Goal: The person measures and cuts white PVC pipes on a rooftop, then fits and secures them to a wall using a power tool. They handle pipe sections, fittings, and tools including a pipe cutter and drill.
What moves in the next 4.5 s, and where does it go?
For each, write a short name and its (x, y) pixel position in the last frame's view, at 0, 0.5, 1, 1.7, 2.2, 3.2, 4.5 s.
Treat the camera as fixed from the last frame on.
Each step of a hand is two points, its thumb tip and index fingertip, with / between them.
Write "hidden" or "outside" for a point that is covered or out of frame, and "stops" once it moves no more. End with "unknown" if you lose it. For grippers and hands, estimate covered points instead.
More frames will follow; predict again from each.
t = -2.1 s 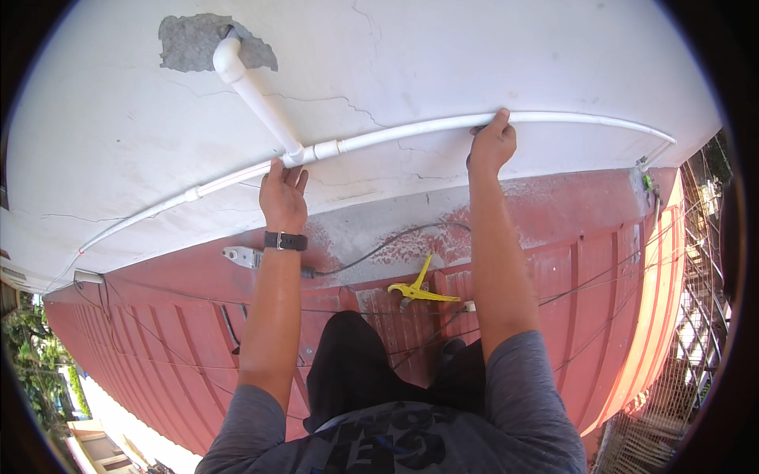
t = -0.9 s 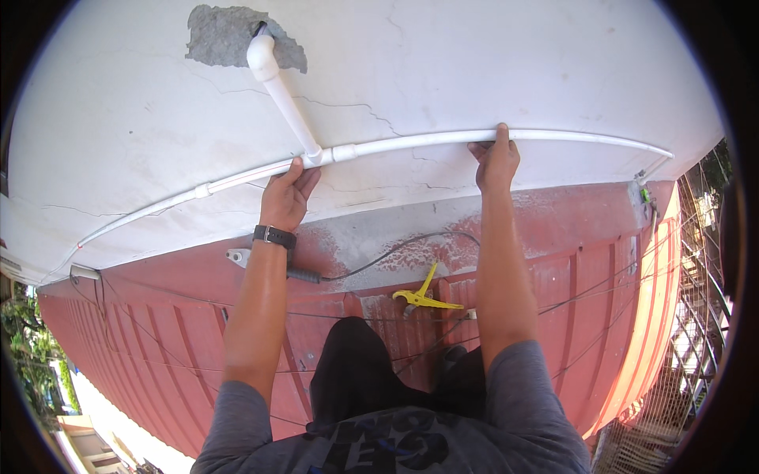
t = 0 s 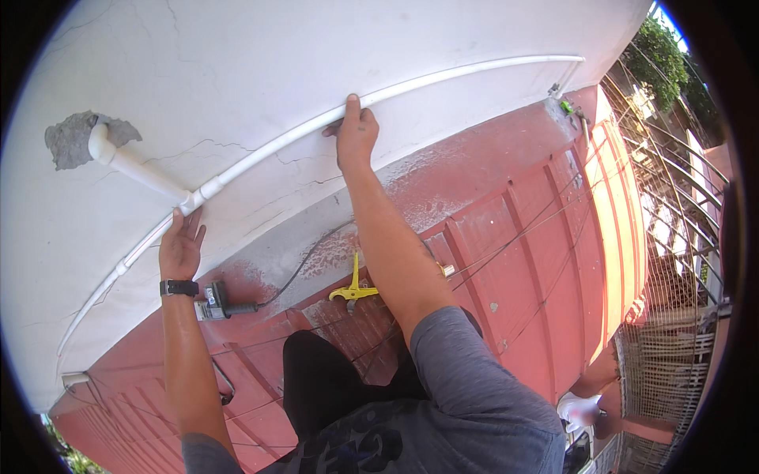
right hand: (354, 95)/(342, 115) (360, 97)/(351, 116) (362, 95)/(349, 116) (349, 98)/(339, 121) (336, 99)/(328, 125) (349, 100)/(342, 126) (346, 98)/(339, 124)

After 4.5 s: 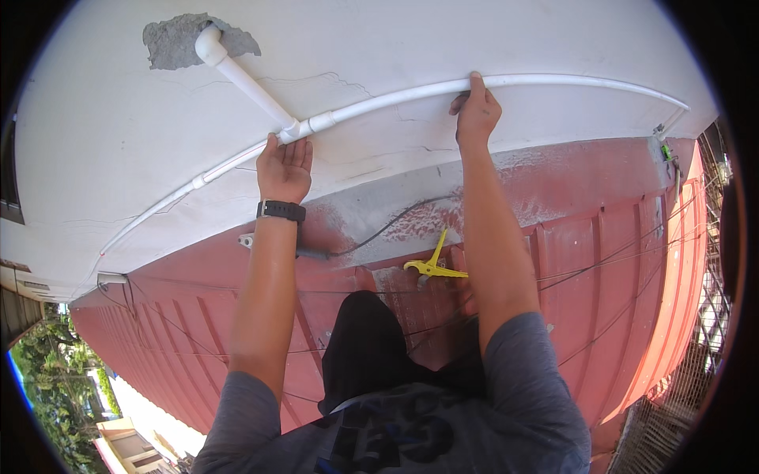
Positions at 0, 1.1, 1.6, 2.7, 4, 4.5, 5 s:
white power strip: (505, 280) (505, 280) (505, 280) (505, 280) (505, 280) (505, 280) (462, 274)
left hand: (271, 133)/(286, 132) (283, 129)/(315, 131) (281, 131)/(314, 131) unknown

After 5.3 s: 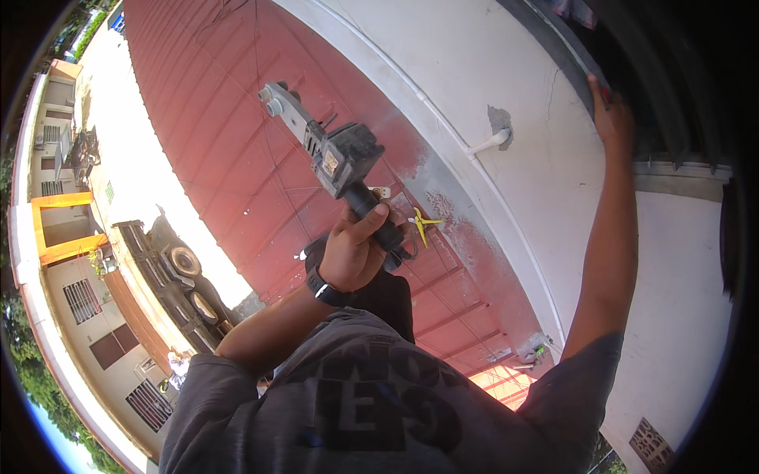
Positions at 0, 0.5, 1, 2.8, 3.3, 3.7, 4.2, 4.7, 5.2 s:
grey pipe welding tool with black handle: (336, 159) (117, 298) (94, 366) hidden hidden (79, 419) (90, 401) (108, 392) (123, 389)
white power strip: (379, 193) (206, 222) (190, 278) (148, 270) (167, 276) (173, 253) (194, 261) (185, 260) (205, 255)
left hand: (384, 205)/(383, 196) (161, 273)/(155, 277) (111, 340)/(111, 351) unknown

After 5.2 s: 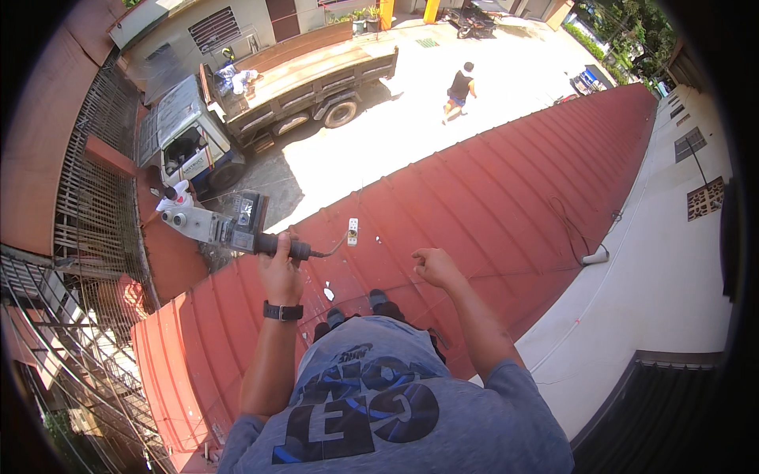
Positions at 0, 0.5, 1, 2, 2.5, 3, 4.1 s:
grey pipe welding tool with black handle: (235, 231) (236, 244) (244, 254) (330, 200) (404, 174) (458, 192) (453, 208)
white power strip: (352, 231) (352, 218) (355, 228) (344, 236) (339, 240) (360, 215) (366, 227)
left hand: (281, 233)/(279, 233) (273, 242)/(276, 244) (269, 251)/(275, 253) (350, 246)/(342, 232) (295, 320)/(290, 317) (318, 397)/(318, 397) (225, 342)/(259, 313)
right hand: (409, 265)/(416, 262) (426, 287)/(437, 287) (429, 312)/(434, 316) (336, 266)/(336, 251) (378, 227)/(381, 220) (429, 203)/(428, 203) (433, 219)/(432, 221)

